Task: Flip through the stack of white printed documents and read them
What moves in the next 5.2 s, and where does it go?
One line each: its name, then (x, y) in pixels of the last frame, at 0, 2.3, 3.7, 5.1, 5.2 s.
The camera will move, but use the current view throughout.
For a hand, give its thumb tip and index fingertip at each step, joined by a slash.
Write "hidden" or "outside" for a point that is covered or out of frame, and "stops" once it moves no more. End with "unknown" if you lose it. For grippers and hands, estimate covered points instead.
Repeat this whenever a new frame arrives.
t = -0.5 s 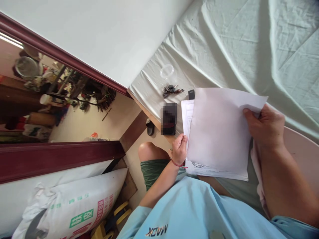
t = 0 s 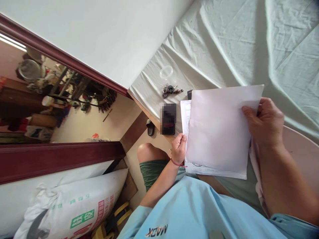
white sheet with blank side: (221, 129) (218, 134) (212, 137) stops
right hand: (243, 109)/(247, 102) (241, 111)/(242, 106) (232, 113)/(234, 113) (232, 115)/(235, 102) (231, 115)/(233, 104)

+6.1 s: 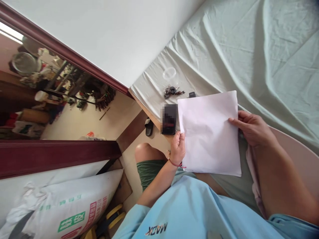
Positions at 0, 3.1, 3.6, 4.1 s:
stack of white printed documents: (209, 134) (219, 130) (217, 128) hidden
white sheet with blank side: (210, 134) (230, 167) (221, 165) hidden
right hand: (228, 118)/(225, 114) (289, 173)/(270, 171) (270, 165)/(241, 147) (305, 114)/(280, 106)

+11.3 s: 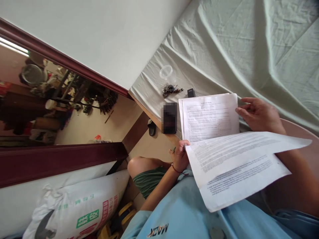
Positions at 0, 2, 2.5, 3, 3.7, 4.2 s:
stack of white printed documents: (210, 133) (211, 133) (212, 134) (211, 127) (215, 129) (216, 128)
white sheet with blank side: hidden hidden (213, 134) (213, 126) (218, 129) (221, 125)
right hand: (236, 109)/(238, 101) (289, 168)/(285, 172) (277, 93)/(268, 87) (242, 108)/(236, 103) (233, 114)/(231, 112) (238, 110)/(237, 108)

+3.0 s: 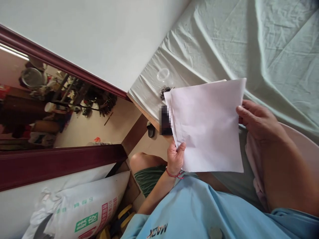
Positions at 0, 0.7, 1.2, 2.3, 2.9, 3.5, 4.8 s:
white sheet with blank side: (208, 127) (214, 130) (217, 126) (215, 127) (215, 128) (214, 128) (217, 125)
left hand: (185, 142)/(185, 138) (181, 138)/(182, 141) (182, 138)/(178, 136) (182, 138)/(184, 138) (182, 138)/(185, 139) (182, 138)/(185, 140) (180, 138)/(184, 143)
right hand: (235, 110)/(231, 105) (228, 116)/(226, 114) (233, 111)/(232, 109) (231, 111)/(230, 109) (231, 112)/(230, 111) (230, 111)/(229, 110) (234, 110)/(232, 108)

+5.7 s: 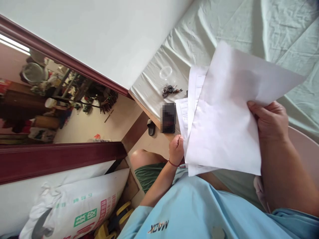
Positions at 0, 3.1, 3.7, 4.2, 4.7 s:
stack of white printed documents: (199, 131) (196, 132) (208, 132) stops
white sheet with blank side: (234, 110) (242, 120) (226, 127) (216, 131) (212, 131)
right hand: (246, 105)/(251, 98) (259, 98)/(255, 94) unknown

